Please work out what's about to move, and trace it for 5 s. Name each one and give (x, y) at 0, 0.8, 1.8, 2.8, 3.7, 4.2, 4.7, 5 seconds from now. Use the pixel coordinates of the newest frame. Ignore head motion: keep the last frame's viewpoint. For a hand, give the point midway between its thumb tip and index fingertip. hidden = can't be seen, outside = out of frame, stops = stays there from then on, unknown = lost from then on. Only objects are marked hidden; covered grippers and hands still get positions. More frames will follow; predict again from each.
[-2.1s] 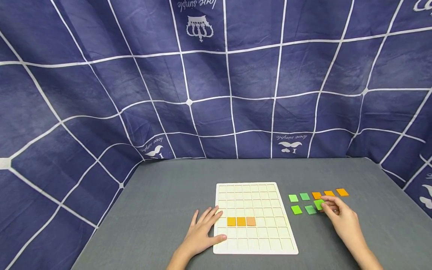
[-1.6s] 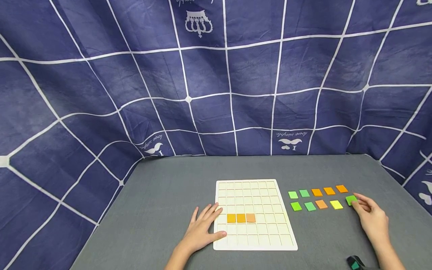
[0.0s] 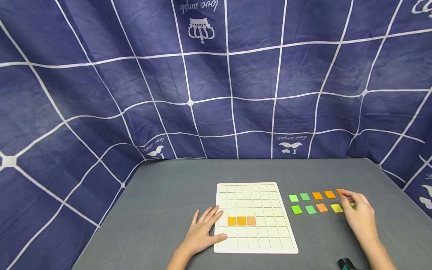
peach square tile: (251, 221) (251, 221) (252, 218) (277, 215) (301, 225) stops
right hand: (343, 197) (252, 219) (248, 224) (275, 216) (301, 226) (300, 221) (264, 218) (246, 217)

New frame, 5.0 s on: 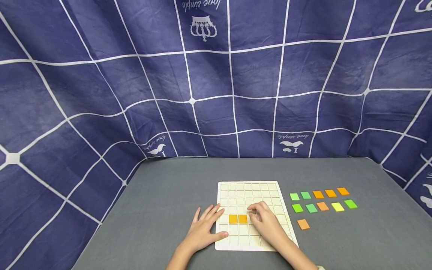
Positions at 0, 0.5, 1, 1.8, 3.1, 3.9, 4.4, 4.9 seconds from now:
orange square tile: (243, 219) (243, 219) (243, 219) (253, 213) (318, 222) stops
right hand: (247, 216) (243, 221) (242, 223) (253, 215) (319, 221) (317, 225) (322, 220) (305, 217)

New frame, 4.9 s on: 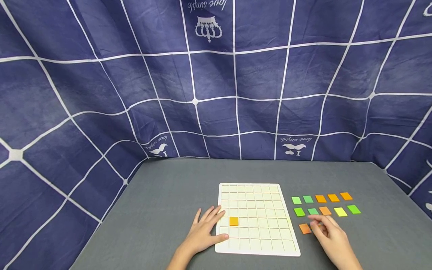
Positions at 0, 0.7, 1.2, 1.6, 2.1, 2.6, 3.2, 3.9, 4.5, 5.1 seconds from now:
orange square tile: (234, 221) (234, 221) (234, 221) (234, 221) (234, 220) (234, 221) (237, 216) (265, 215) (290, 219) (330, 218)
right hand: (308, 221) (245, 220) (234, 222) (233, 225) (233, 224) (232, 226) (235, 218) (262, 215) (289, 217) (333, 216)

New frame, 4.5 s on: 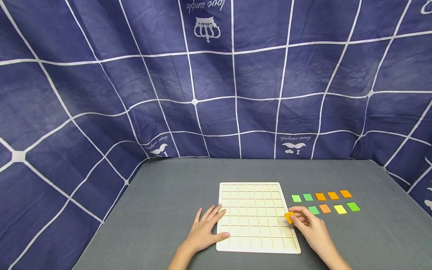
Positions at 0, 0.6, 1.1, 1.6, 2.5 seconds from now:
orange square tile: (290, 218) (330, 216) (336, 222) (333, 226) (333, 226)
right hand: (289, 215) (332, 214) (339, 220) (334, 223) (344, 210)

